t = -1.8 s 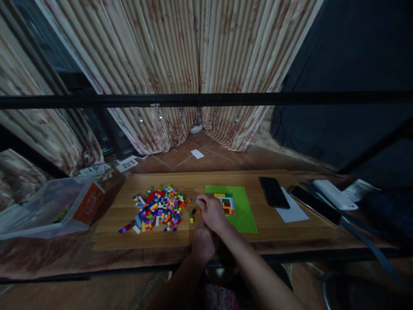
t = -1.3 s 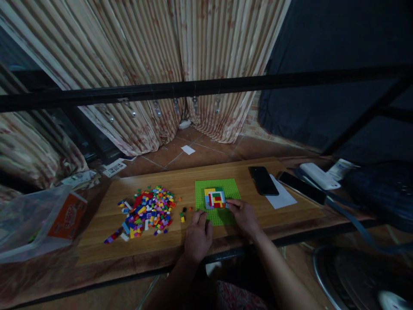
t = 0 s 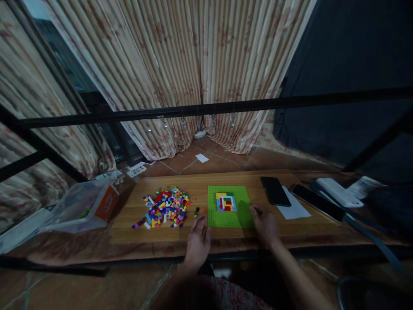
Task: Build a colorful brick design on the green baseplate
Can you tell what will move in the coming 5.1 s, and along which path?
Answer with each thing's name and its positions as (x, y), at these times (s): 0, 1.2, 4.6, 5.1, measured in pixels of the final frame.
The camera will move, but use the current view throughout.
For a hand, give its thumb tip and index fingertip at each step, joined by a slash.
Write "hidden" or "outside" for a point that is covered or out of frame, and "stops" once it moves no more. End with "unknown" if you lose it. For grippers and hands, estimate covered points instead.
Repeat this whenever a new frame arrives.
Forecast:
left hand: (206, 228)/(208, 219) (167, 233)/(167, 225) (169, 225)/(169, 221) (171, 226)/(169, 222)
right hand: (251, 207)/(250, 208) (255, 214)/(254, 213) (292, 186)/(291, 192) (258, 204)/(255, 208)

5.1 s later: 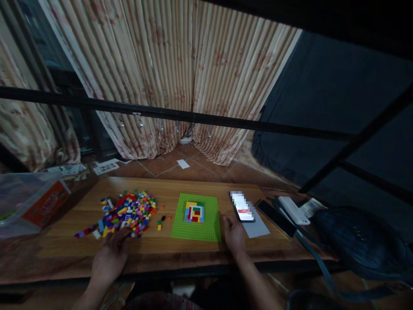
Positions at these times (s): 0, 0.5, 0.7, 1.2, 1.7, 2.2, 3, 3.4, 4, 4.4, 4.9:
long red brick: hidden hidden hidden hidden hidden hidden hidden hidden hidden (115, 198) (141, 240)
long red brick: hidden hidden hidden hidden hidden hidden hidden hidden hidden (116, 199) (142, 246)
left hand: (127, 236)/(127, 231) (130, 238)/(129, 230) (130, 238)/(129, 229) (131, 238)/(128, 233) (130, 240)/(129, 239) (130, 239)/(129, 239) (130, 240)/(127, 245) (129, 238)/(127, 244) (125, 200)/(121, 202) (119, 203)/(122, 201) (140, 240)/(142, 237)

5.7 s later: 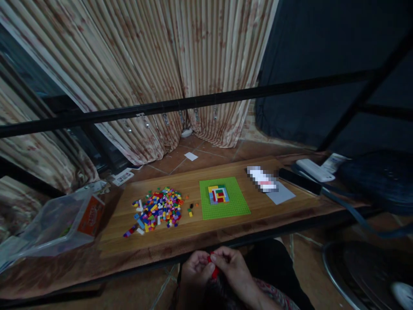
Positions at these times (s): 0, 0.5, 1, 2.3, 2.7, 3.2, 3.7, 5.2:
long red brick: (212, 266) (216, 277) (188, 251) (183, 224) stops
long red brick: (214, 269) (219, 278) (202, 237) (190, 221) stops
long light blue brick: hidden hidden hidden hidden (167, 216) (187, 229) (187, 236) (175, 217)
small yellow brick: hidden hidden hidden hidden (168, 226) (186, 238) (184, 246) hidden
left hand: (215, 263)/(210, 262) (216, 273)/(214, 274) (187, 241)/(186, 241) (165, 215)/(164, 215) (164, 217)/(166, 220) (185, 229)/(186, 233) (183, 232)/(187, 238) (174, 223)/(174, 228)
right hand: (211, 257)/(211, 263) (215, 264)/(218, 275) (199, 229)/(201, 235) (210, 213)/(209, 210) (202, 215)/(202, 215) (186, 233)/(187, 236) (184, 242)/(186, 244) (174, 220)/(176, 225)

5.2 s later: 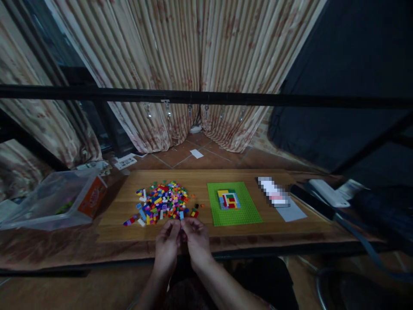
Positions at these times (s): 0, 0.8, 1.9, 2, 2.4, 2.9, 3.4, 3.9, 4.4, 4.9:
long light blue brick: (182, 215) (191, 205) (184, 206) stops
dark blue brick: hidden hidden hidden hidden hidden hidden (155, 199) (209, 228) (225, 224) (221, 220)
left hand: (183, 222)/(181, 227) (162, 210)/(163, 214) (151, 205)/(156, 198) (152, 205)/(156, 199) (149, 202)/(152, 202) (152, 205)/(156, 198) (154, 203)/(156, 203) (205, 230)/(206, 232) (223, 223)/(223, 226) (217, 218)/(218, 218)
right hand: (182, 219)/(182, 224) (192, 209)/(191, 209) (191, 213)/(189, 212) (192, 213)/(189, 213) (191, 215)/(189, 215) (191, 218)/(189, 219) (190, 218)/(187, 216) (210, 232)/(204, 224) (228, 227)/(225, 223) (225, 224)/(222, 220)

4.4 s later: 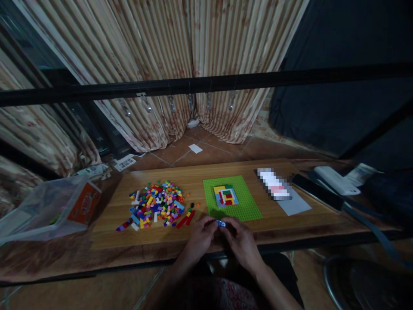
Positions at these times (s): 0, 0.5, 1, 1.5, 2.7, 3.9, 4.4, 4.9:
dark blue brick: (221, 224) (216, 219) (219, 203) (220, 203) (220, 200) (221, 201) (216, 200) (216, 200)
left hand: (219, 223)/(219, 226) (212, 218)/(213, 217) (214, 208)/(217, 202) (216, 205)/(219, 203) (217, 202)/(219, 202) (216, 198)/(217, 201) (212, 202)/(218, 202) (211, 202)/(218, 202)
right hand: (224, 227)/(220, 223) (220, 224)/(218, 219) (220, 208)/(222, 208) (222, 209)/(224, 209) (222, 208)/(219, 204) (236, 212)/(234, 206) (222, 208)/(220, 204) (223, 208)/(216, 202)

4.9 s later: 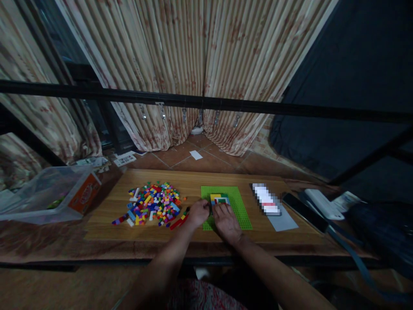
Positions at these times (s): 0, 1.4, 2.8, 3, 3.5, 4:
dark blue brick: (210, 207) (216, 208) (172, 215) stops
left hand: (206, 208)/(212, 210) (217, 213)/(213, 207) (172, 219)/(172, 211) (170, 222)/(170, 214) (170, 223)/(172, 219) (175, 220)/(176, 216)
right hand: (216, 215)/(210, 209) (220, 203)/(218, 204) (220, 213)/(218, 211) (219, 217)/(217, 214) (219, 216)/(217, 214) (232, 219)/(228, 215)

